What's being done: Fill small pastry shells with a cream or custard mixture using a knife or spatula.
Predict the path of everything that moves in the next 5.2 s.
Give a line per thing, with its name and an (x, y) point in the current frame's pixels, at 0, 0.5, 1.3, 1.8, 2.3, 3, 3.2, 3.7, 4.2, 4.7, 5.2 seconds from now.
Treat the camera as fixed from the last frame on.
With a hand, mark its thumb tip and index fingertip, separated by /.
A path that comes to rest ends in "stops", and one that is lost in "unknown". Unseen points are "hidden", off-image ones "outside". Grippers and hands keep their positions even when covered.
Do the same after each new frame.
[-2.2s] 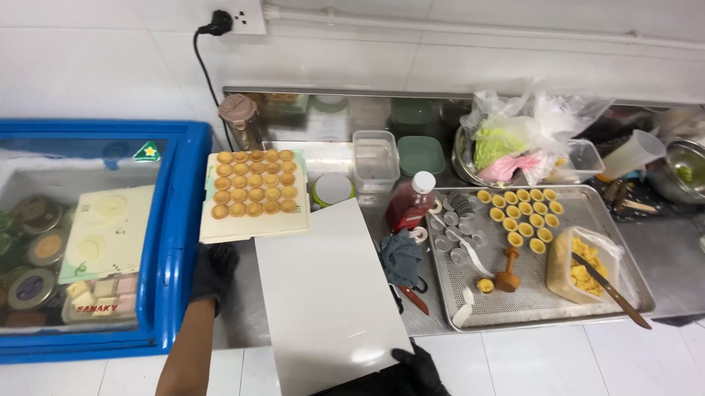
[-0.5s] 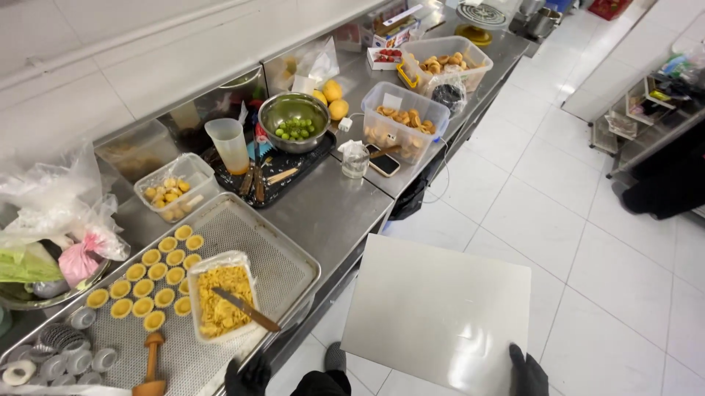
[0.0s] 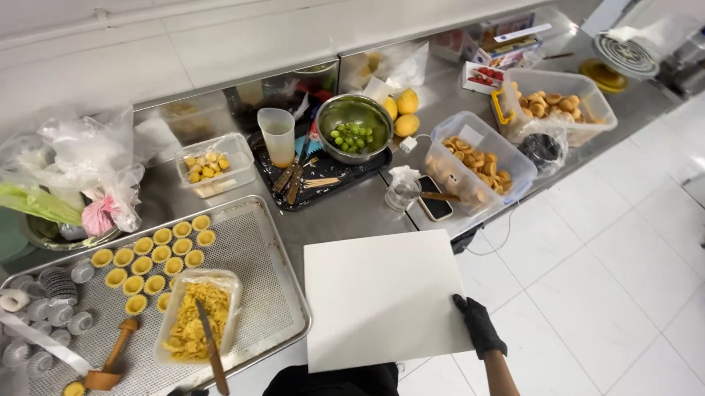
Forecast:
white rectangular board: (386, 299) (369, 289) (362, 253) stops
smartphone in white case: (433, 199) (433, 199) (433, 199) (431, 180) (406, 239) (327, 179) stops
wooden-handled metal spatula: (427, 196) (427, 196) (427, 196) (427, 196) (427, 196) (427, 196) (407, 179) (418, 183) (404, 190) (432, 181) (442, 203)
small baked tart shell: hidden hidden hidden hidden hidden hidden hidden hidden (476, 161) (397, 178) (397, 183)
left hand: (61, 386)/(105, 365) (295, 371)/(300, 364) (315, 359)/(312, 360) unknown
right hand: (456, 298)/(461, 301) (432, 264)/(432, 269) (388, 209)/(388, 192) (417, 198)/(435, 174) (408, 252)/(404, 218) (345, 189)/(345, 161) (405, 200)/(405, 175) (429, 190)/(424, 183) (424, 212)/(417, 198) (448, 176)/(441, 178) (460, 208)/(450, 199)

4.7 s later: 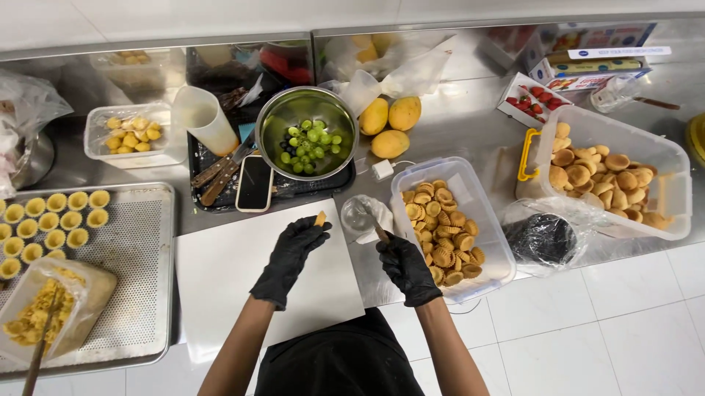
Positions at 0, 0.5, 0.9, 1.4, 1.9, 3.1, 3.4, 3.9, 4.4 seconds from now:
wooden-handled metal spatula: (379, 229) (381, 257) (384, 264) (382, 257) (383, 256) (378, 256) (380, 256) (387, 261) (384, 247)
small baked tart shell: (321, 219) (335, 215) (351, 217) (357, 219) (357, 204) (366, 220) (373, 212) (358, 215) (283, 229)
left hand: (315, 228)/(321, 220) (329, 222)/(333, 215) (344, 219)/(347, 219) (353, 220)/(355, 222) (353, 213)/(352, 210) (356, 219)/(360, 219) (368, 223)/(367, 214) (352, 233)/(357, 222) (280, 249)/(282, 238)
right hand: (390, 239)/(381, 237) (385, 285)/(385, 264) (399, 296)/(393, 280) (389, 293)/(390, 279) (388, 295)/(395, 275) (385, 294)/(388, 278) (388, 290)/(388, 278) (400, 283)/(392, 281) (399, 273)/(394, 269)

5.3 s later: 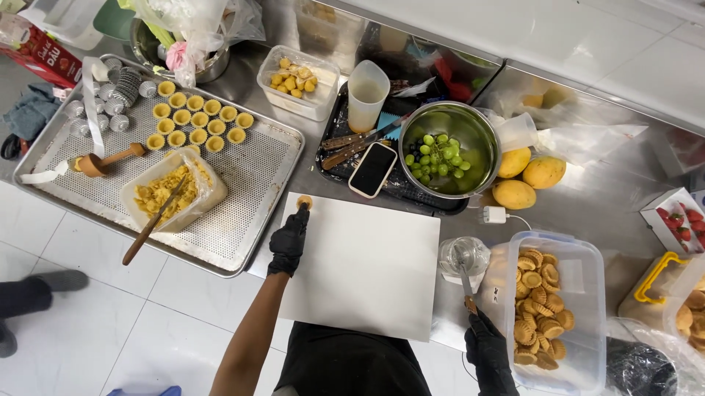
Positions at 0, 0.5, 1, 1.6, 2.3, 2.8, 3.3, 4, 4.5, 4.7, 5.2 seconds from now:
wooden-handled metal spatula: (467, 289) (466, 289) (468, 290) (461, 294) (458, 317) (461, 310) (467, 311) (488, 309) (470, 302) (468, 304) (465, 304)
small baked tart shell: hidden hidden hidden hidden hidden hidden hidden (457, 234) (454, 243) (459, 250) (462, 255)
left hand: (306, 221)/(305, 207) (297, 217)/(295, 203) (302, 216)/(293, 206) (342, 214)/(331, 197) (511, 280)/(510, 278) (509, 283)/(519, 278) (514, 293)/(515, 291) (448, 232)/(457, 229) (449, 245)/(449, 245) (455, 249)/(454, 251) (462, 252)/(458, 257)
right hand: (473, 319)/(467, 315) (473, 318)/(468, 317) (475, 319)/(468, 316) (461, 325)/(460, 317) (454, 328)/(450, 319) (456, 329)/(451, 319) (462, 331)/(455, 320) (494, 338)/(470, 318) (475, 333)/(457, 326) (468, 334)/(461, 323) (455, 338)/(467, 321)

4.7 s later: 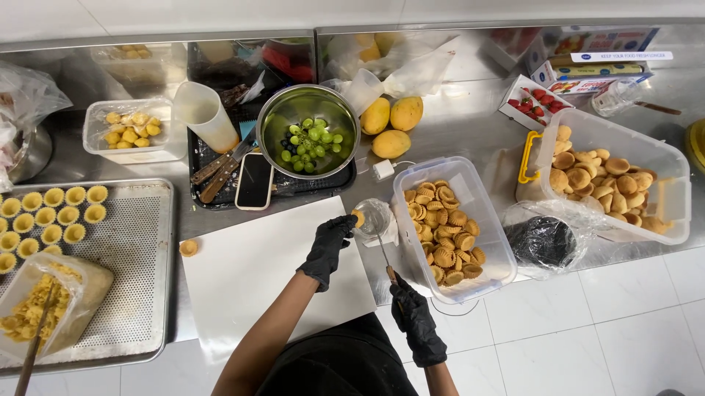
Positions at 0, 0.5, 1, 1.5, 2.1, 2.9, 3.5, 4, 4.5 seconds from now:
wooden-handled metal spatula: (387, 262) (387, 263) (393, 257) (384, 256) (394, 256) (393, 248) (384, 244) (385, 244) (381, 260)
small baked tart shell: (358, 219) (365, 222) (365, 216) (366, 221) (376, 227) (307, 236) (196, 261) stops
left hand: (353, 219)/(355, 222) (361, 219)/(363, 224) (362, 219)/(363, 220) (362, 221)/(364, 223) (364, 239)/(371, 230) (305, 253)/(304, 255) (203, 269)/(201, 283) (201, 269)/(198, 285) (319, 247)/(320, 230)
right hand: (395, 288)/(389, 281) (390, 296)/(396, 276) (393, 290)/(405, 267) (388, 292)/(398, 264) (398, 281)/(398, 270) (401, 277)/(393, 269) (396, 272)/(394, 280) (396, 283)/(391, 265) (390, 284)/(377, 276)

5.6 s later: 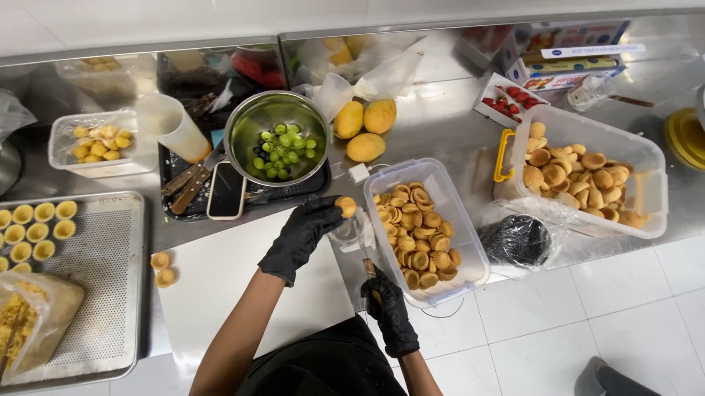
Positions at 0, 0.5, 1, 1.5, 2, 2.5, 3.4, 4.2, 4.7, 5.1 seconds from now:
wooden-handled metal spatula: (366, 257) (351, 250) (362, 241) (362, 252) (356, 247) (352, 246) (349, 257) (355, 271) (357, 253) (354, 252)
small baked tart shell: (346, 207) (324, 214) (334, 217) (336, 247) (170, 283) (156, 286) hidden (160, 292) stops
left hand: (338, 215)/(342, 201) (326, 219)/(328, 210) (331, 223)/(334, 213) (327, 267)/(343, 252) (188, 290)/(191, 294) (173, 294)/(172, 290) (205, 262)/(194, 260) (418, 224)/(410, 220) (314, 208)/(316, 207) (321, 211)/(327, 211)
right hand: (369, 287)/(362, 290) (362, 290)/(365, 260) (366, 286)/(367, 264) (370, 287)/(365, 262) (364, 284)/(357, 265) (363, 278)/(356, 263) (358, 288)/(350, 275) (362, 290)/(353, 280) (363, 287)/(356, 274) (367, 279)/(356, 267)

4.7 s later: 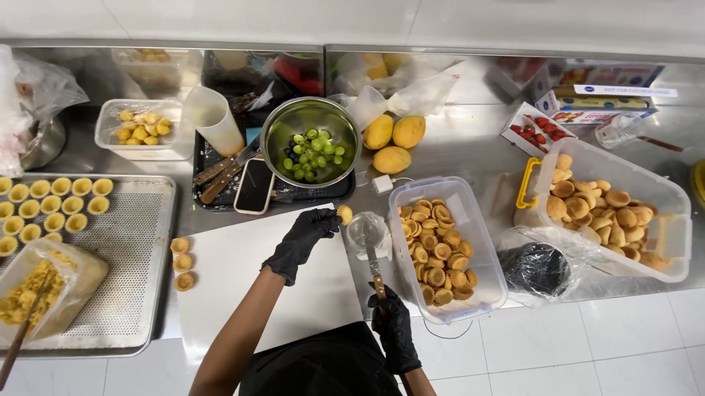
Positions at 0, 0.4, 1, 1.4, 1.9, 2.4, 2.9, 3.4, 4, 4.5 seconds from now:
small baked tart shell: (344, 215) (351, 220) (356, 226) (357, 225) (361, 220) (373, 238) (354, 216) (363, 220) (365, 225) (359, 233)
left hand: (338, 220)/(340, 220) (344, 224)/(350, 224) (350, 228)/(351, 227) (355, 227)/(357, 228) (354, 225)/(356, 222) (360, 251)/(368, 244) (351, 225)/(353, 220) (363, 234)/(362, 230) (365, 239)/(360, 233) (358, 244)/(355, 239)
right hand: (378, 304)/(372, 290) (384, 297)/(373, 283) (388, 296)/(385, 281) (380, 295)/(377, 281) (383, 294)/(381, 280) (387, 299)/(389, 281) (381, 304)/(390, 278) stops

